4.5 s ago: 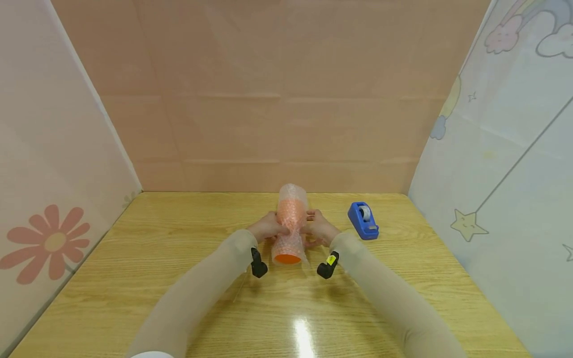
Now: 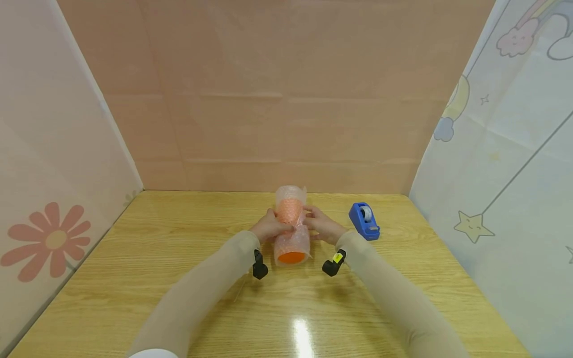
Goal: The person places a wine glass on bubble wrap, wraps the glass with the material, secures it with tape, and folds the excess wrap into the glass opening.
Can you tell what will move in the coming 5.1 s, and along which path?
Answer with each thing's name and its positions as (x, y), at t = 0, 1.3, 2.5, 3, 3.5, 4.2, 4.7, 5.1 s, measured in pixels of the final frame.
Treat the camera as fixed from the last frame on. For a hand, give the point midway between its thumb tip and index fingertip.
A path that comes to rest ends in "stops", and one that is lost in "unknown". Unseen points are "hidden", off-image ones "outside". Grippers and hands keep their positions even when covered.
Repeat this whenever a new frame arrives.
right hand: (306, 216) (308, 215) (307, 216) (308, 217) (311, 232) (307, 233) (311, 215) (308, 215)

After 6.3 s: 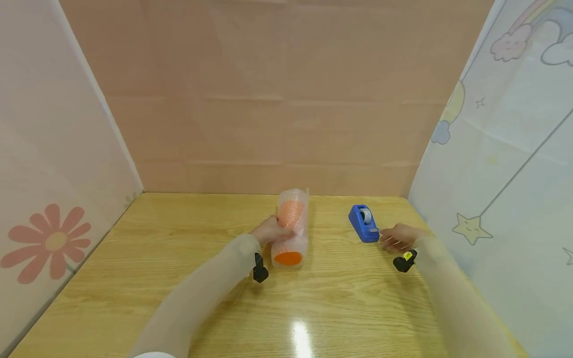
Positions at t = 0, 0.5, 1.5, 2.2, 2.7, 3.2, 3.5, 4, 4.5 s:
right hand: (386, 238) (381, 236) (379, 233) (381, 223) (379, 221) (378, 223) (378, 223) (379, 222) (382, 221)

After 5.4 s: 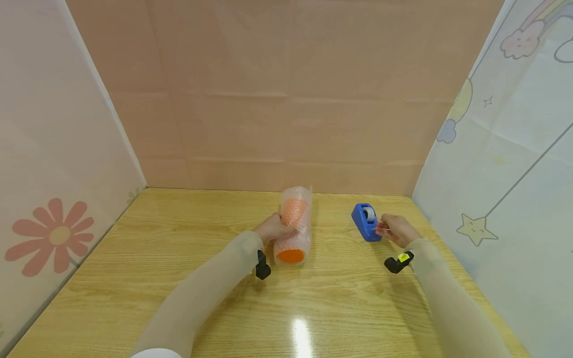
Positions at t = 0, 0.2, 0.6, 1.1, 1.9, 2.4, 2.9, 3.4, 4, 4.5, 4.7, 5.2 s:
right hand: (385, 224) (385, 229) (384, 234) (383, 237) (383, 237) (380, 233) (383, 232) (381, 226) (382, 227) (382, 226) (381, 229) (378, 237)

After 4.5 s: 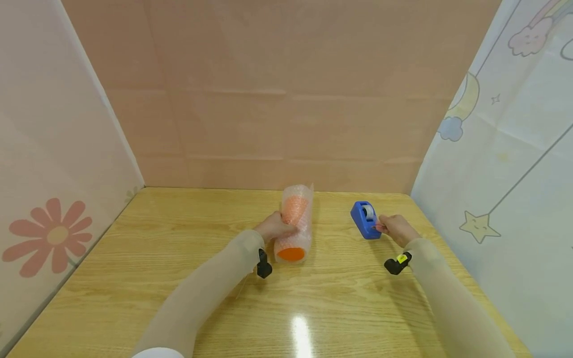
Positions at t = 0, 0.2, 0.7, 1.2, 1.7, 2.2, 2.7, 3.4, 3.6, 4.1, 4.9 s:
piece of clear tape: hidden hidden hidden hidden hidden (379, 231) (382, 237) (331, 210) (320, 209) (311, 212) (306, 214)
right hand: (384, 224) (383, 227) (381, 235) (384, 235) (383, 237) (383, 241) (388, 245) (334, 218) (324, 216) (314, 217) (313, 219)

